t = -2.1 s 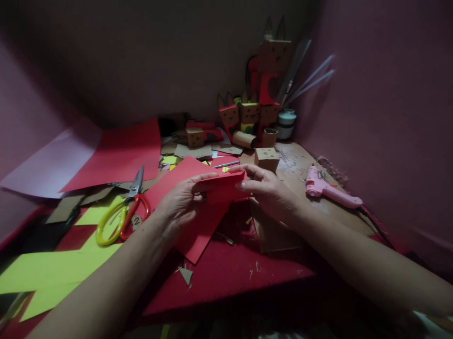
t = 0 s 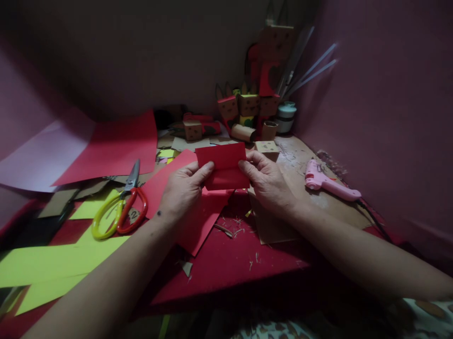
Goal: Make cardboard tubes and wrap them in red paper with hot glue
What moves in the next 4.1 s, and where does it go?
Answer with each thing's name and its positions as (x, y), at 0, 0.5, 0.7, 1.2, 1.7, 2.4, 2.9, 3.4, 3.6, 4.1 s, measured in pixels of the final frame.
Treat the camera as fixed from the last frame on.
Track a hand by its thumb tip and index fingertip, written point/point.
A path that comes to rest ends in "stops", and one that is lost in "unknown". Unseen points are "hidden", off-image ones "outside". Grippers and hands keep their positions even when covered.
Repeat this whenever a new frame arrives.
left hand: (218, 161)/(222, 159) (218, 162)/(223, 165) (219, 163)/(215, 172) (224, 166)/(211, 159) (232, 172)/(215, 158) (212, 167)/(208, 152) (211, 166)/(207, 170) (206, 161)/(201, 177) (205, 162)/(202, 177) (197, 156)/(198, 162)
right hand: (238, 161)/(241, 166) (238, 158)/(244, 167) (238, 160)/(245, 167) (238, 163)/(243, 156) (229, 172)/(234, 143) (240, 180)/(233, 142) (239, 179)/(230, 157) (240, 189)/(223, 164) stops

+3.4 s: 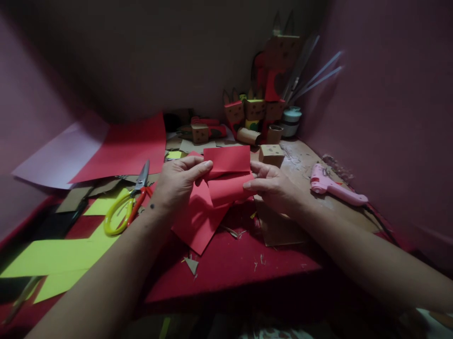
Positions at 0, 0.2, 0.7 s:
left hand: (214, 163)/(209, 178) (213, 164)/(210, 177) (206, 158)/(206, 164)

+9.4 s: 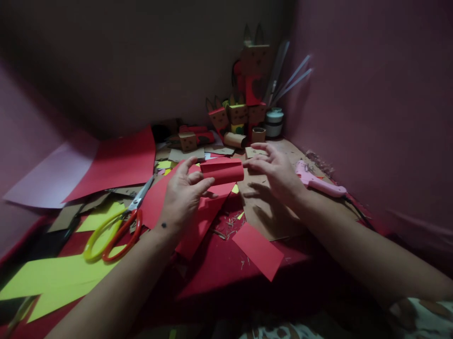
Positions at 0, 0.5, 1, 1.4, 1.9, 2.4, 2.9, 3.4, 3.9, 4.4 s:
red paper-wrapped cardboard tube: (222, 172) (219, 179) (219, 183) (221, 188) (222, 187) (222, 187) (222, 188) (222, 188) (220, 187) (219, 185)
pink hot glue gun: (314, 180) (306, 177) (275, 182) (241, 190) (235, 188) (234, 189) (235, 190) (234, 190) (237, 190) (241, 190)
left hand: (218, 179)/(200, 158) (214, 180)/(198, 163) (214, 184)/(198, 166) (219, 187)/(202, 165) (219, 188)/(207, 165) (220, 188)/(210, 166) (220, 188)/(207, 166) (219, 188)/(208, 166) (218, 187)/(206, 165) (216, 186)/(204, 164)
right hand: (251, 164)/(251, 149) (316, 185)/(308, 169) (278, 197)/(259, 171) (248, 209)/(232, 186) (243, 205)/(227, 180) (241, 203)/(223, 179) (243, 204)/(225, 181) (243, 203)/(224, 180) (246, 203)/(228, 181) (250, 205)/(233, 180)

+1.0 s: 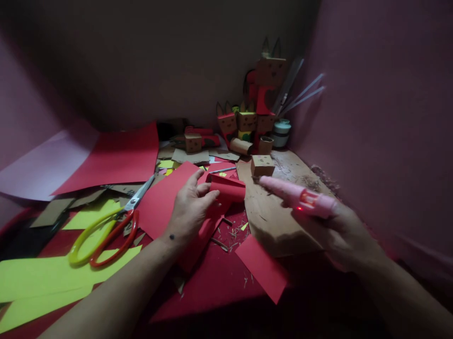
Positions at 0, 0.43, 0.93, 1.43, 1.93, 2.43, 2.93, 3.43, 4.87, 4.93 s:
pink hot glue gun: (297, 196) (258, 201) (255, 199) (254, 200) (256, 201) (255, 201) (258, 201) (262, 202) (273, 203) (273, 202)
left hand: (223, 190)/(205, 169) (228, 194)/(210, 169) (227, 195)/(216, 169) (229, 195)/(218, 170) (228, 195)/(215, 170) (228, 195)/(217, 170) (227, 193)/(214, 169) (225, 192)/(214, 168) (222, 189)/(209, 164) (222, 189)/(208, 164)
right hand: (293, 212)/(275, 181) (260, 221)/(244, 195) (256, 216)/(241, 188) (254, 213)/(236, 186) (256, 215)/(239, 189) (255, 214)/(237, 188) (260, 214)/(242, 189) (263, 217)/(247, 189) (270, 216)/(256, 188) (271, 216)/(257, 188)

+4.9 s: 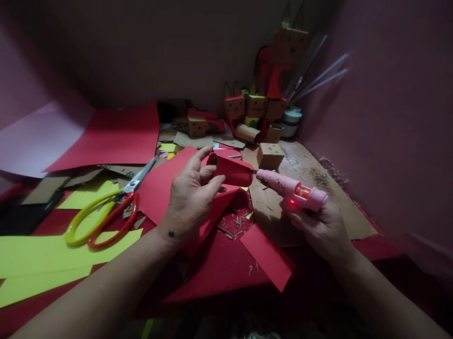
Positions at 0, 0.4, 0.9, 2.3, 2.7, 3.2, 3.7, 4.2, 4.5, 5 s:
red paper-wrapped cardboard tube: (233, 171) (231, 170) (230, 168) (238, 179) (234, 182) stops
pink hot glue gun: (292, 189) (294, 189) (314, 184) (330, 190) stops
left hand: (229, 175)/(214, 148) (228, 175)/(214, 148) (225, 172)/(209, 146) (233, 169)/(223, 157) (237, 178)/(227, 163) (237, 181)/(226, 164) (235, 181)/(224, 163) (242, 184)/(219, 163) (237, 183)/(219, 161) (234, 183)/(222, 162)
right hand: (282, 205)/(269, 175) (282, 204)/(270, 174) (308, 199)/(306, 170) (250, 178)/(249, 186) (248, 186)/(253, 192) (249, 190)/(248, 192) (252, 189)/(251, 192) (243, 193)/(243, 197) (241, 184)/(242, 188) (239, 185)/(237, 182)

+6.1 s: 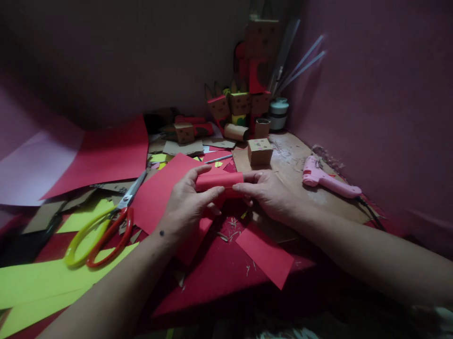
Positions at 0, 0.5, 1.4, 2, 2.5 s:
red paper-wrapped cardboard tube: (221, 185) (231, 175) (219, 168) (240, 183) (247, 196)
left hand: (226, 189)/(212, 167) (198, 174)/(194, 156) (209, 177)/(196, 162) (211, 178)/(205, 171) (212, 175)/(210, 183)
right hand: (232, 188)/(225, 186) (244, 179)/(246, 180) (237, 176)/(243, 165) (244, 179)/(248, 155) (249, 192)/(234, 154)

